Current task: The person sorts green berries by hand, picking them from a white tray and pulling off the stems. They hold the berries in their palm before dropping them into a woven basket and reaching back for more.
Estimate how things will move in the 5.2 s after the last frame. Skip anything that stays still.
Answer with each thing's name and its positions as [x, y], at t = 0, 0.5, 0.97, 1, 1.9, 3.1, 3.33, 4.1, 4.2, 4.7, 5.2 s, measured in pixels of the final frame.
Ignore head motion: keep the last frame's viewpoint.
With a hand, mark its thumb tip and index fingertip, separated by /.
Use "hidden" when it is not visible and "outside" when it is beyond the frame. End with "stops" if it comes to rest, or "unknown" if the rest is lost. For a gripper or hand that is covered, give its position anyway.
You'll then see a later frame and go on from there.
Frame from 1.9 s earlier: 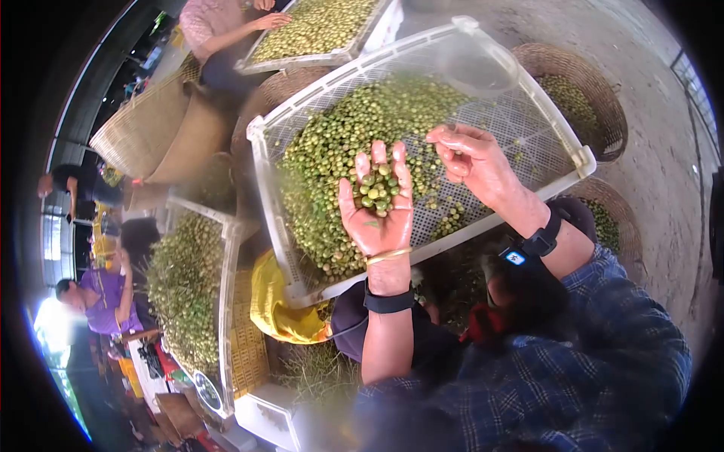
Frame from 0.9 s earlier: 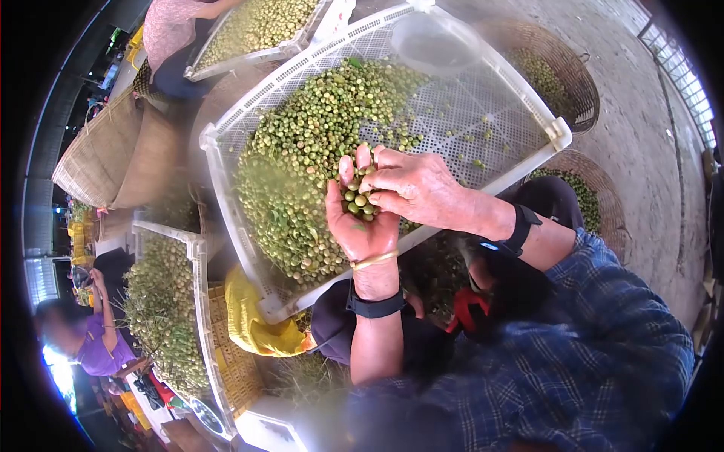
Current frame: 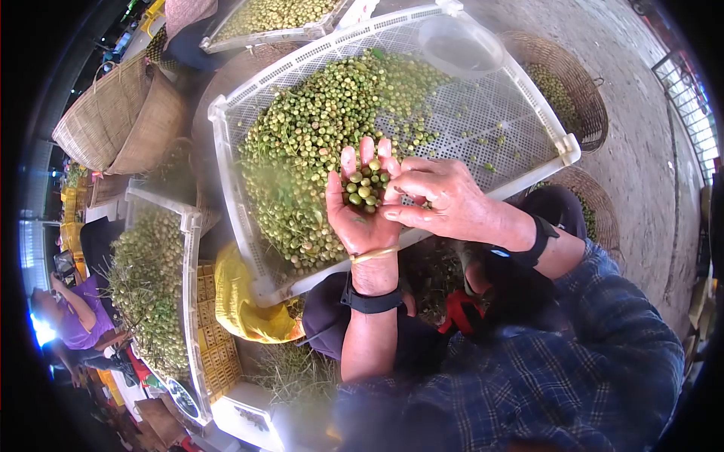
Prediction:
handful of green berries: [365, 188] [372, 186] [372, 185] [370, 184] [417, 159] [417, 171] [415, 175] [415, 267] [415, 283] [440, 303] [630, 263]
left hand: [331, 174]/[349, 151] [344, 171]/[364, 151] [338, 174]/[356, 154] [336, 175]/[353, 154] [335, 150]/[350, 109] [385, 146]/[388, 150] [380, 153]/[382, 156] [355, 254]/[359, 251] [356, 277]/[360, 274] [405, 291]/[405, 292] [415, 303]/[413, 305]
right hand: [395, 219]/[403, 198] [398, 193]/[402, 189] [392, 172]/[405, 176] [394, 171]/[410, 180] [420, 130]/[402, 132] [409, 139]/[400, 151] [403, 145]/[399, 156] [387, 255]/[374, 255] [388, 268]/[378, 263] [416, 291]/[417, 291] [634, 242]/[630, 232]

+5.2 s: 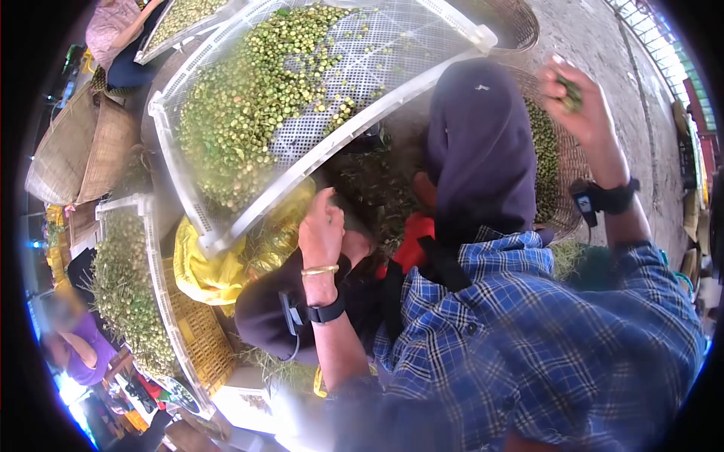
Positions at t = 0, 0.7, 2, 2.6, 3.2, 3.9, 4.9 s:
handful of green berries: hidden hidden hidden hidden hidden [340, 111] [296, 69]
left hand: [340, 208]/[341, 213] [371, 183]/[368, 184] [395, 173]/[389, 169] [440, 117]/[439, 120] [433, 126]/[433, 127] [342, 119]/[322, 129] [274, 73]/[284, 60]
right hand: [561, 67]/[551, 59] [534, 128]/[531, 123] [518, 159]/[514, 159] [452, 104]/[447, 114] [503, 112]/[501, 111] [393, 72]/[403, 57] [348, 54]/[345, 60]

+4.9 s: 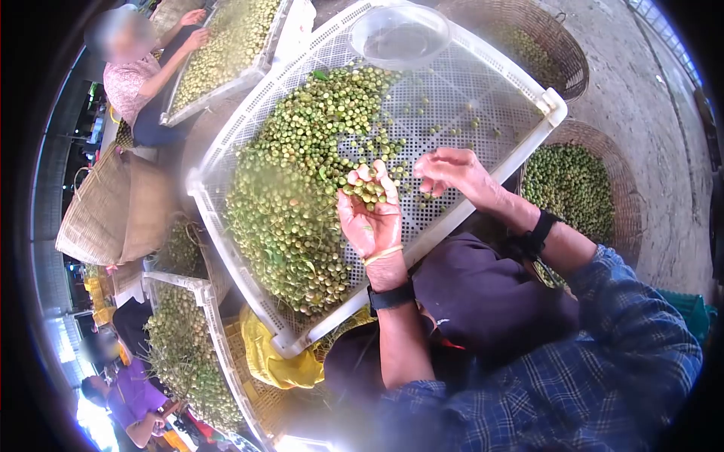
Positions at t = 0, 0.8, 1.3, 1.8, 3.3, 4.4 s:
handful of green berries: [366, 188] [392, 190] [378, 198] [389, 200] [359, 198] [403, 346]
left hand: [339, 191]/[350, 177] [368, 185]/[383, 172] [351, 182]/[365, 167] [365, 183]/[377, 167] [339, 184]/[350, 165] [355, 347]/[382, 301]
right hand: [427, 169]/[421, 171] [404, 176]/[406, 175] [418, 166]/[421, 165] [406, 169]/[411, 169] [431, 207]/[435, 213] [437, 340]/[426, 326]

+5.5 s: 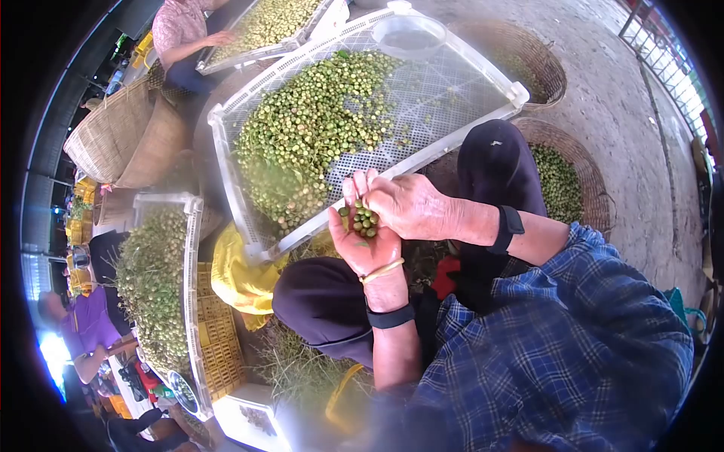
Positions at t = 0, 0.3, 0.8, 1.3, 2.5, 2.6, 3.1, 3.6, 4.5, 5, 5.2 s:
handful of green berries: [362, 219] [362, 218] [360, 221] [341, 223] [357, 227] [361, 221] [400, 205] [473, 159] hidden hidden hidden
left hand: [328, 208]/[348, 178] [331, 210]/[347, 180] [329, 212]/[349, 182] [307, 226]/[313, 193] [330, 217]/[349, 186] [325, 218]/[341, 187] [374, 200]/[378, 168] [326, 170]/[329, 158] [325, 168]/[329, 168] [342, 148]/[341, 144] [326, 145]/[335, 134]
right hand: [379, 209]/[379, 206] [381, 210]/[379, 203] [378, 221]/[377, 214] [393, 210]/[391, 206] [371, 220]/[368, 215] [369, 195]/[372, 194] [396, 178]/[380, 185] [474, 128]/[465, 139] [379, 73]/[376, 79] [331, 116]/[327, 127] [325, 106]/[322, 123]

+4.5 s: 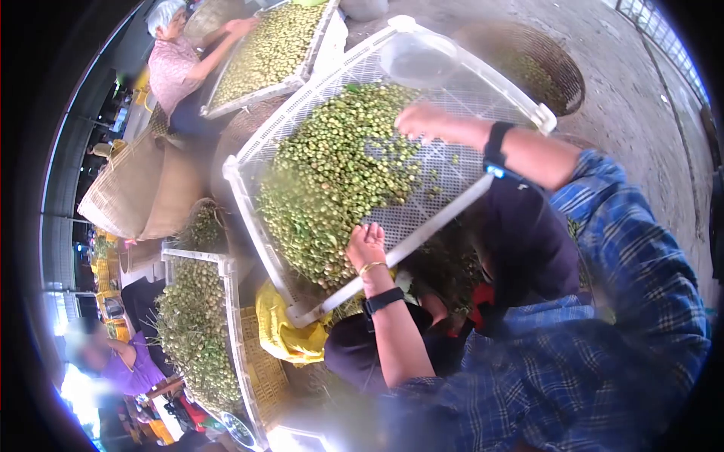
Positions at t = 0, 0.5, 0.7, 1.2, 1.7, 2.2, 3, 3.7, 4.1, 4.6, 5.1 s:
handful of green berries: hidden [368, 196] [366, 200] [344, 189] [379, 206] [377, 205] [339, 198] [369, 204] [352, 200] stops
left hand: [357, 227]/[360, 224] [371, 204]/[369, 197] [355, 204]/[362, 190] [320, 184]/[330, 170] [357, 190]/[368, 180] [355, 187]/[366, 181] [314, 187]/[331, 174] [348, 183]/[360, 176] [332, 187]/[343, 178] [326, 196]/[337, 185] [332, 194]/[344, 186]
right hand: [401, 127]/[399, 131] [354, 171]/[352, 182] [349, 170]/[348, 188] [369, 162]/[365, 160] [364, 191]/[367, 184] [365, 175]/[366, 177] [408, 272]/[406, 269] [371, 200]/[373, 195] [372, 184]/[373, 187] [364, 198]/[368, 179] [361, 184]/[367, 177]

